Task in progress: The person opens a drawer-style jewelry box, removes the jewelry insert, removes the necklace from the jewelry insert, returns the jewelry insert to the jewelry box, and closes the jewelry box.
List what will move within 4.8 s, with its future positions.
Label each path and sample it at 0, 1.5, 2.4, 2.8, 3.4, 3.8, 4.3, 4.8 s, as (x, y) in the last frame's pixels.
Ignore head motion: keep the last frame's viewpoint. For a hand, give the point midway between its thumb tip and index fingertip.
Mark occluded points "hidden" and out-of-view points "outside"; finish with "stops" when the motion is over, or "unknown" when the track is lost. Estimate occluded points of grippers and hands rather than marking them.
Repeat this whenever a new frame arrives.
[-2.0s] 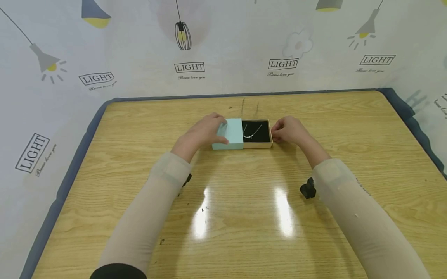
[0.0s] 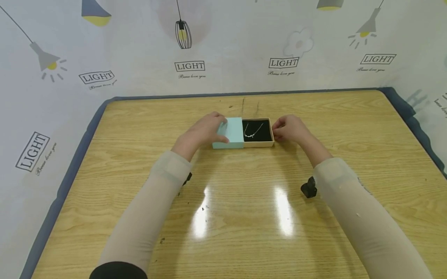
right hand: (271, 132) (269, 132) (271, 129) (271, 126) (268, 122) (265, 120) (259, 120) (256, 122)

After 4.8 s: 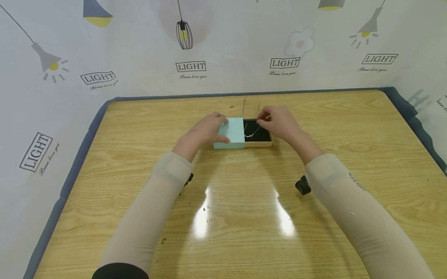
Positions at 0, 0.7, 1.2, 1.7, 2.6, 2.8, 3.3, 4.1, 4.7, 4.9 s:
right hand: (257, 122) (254, 124) (253, 125) (252, 126) (251, 129) stops

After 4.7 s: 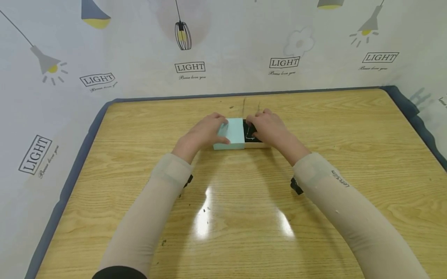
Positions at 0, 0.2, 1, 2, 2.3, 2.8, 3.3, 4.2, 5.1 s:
black jewelry insert with silver necklace: (251, 133) (251, 132) (252, 132) (252, 132) (254, 132) (256, 130) (256, 130) (258, 129) (259, 127)
right hand: (250, 131) (250, 131) (251, 130) (250, 128) (251, 127) (252, 124) (253, 123) (255, 119) (257, 116)

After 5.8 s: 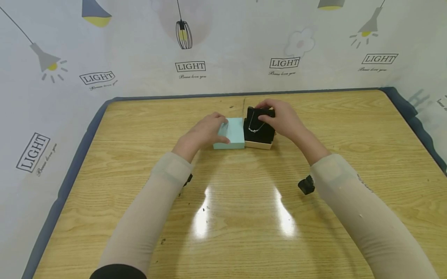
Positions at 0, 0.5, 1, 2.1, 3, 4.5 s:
black jewelry insert with silver necklace: (260, 126) (261, 125) (260, 125) (261, 121) hidden (264, 112)

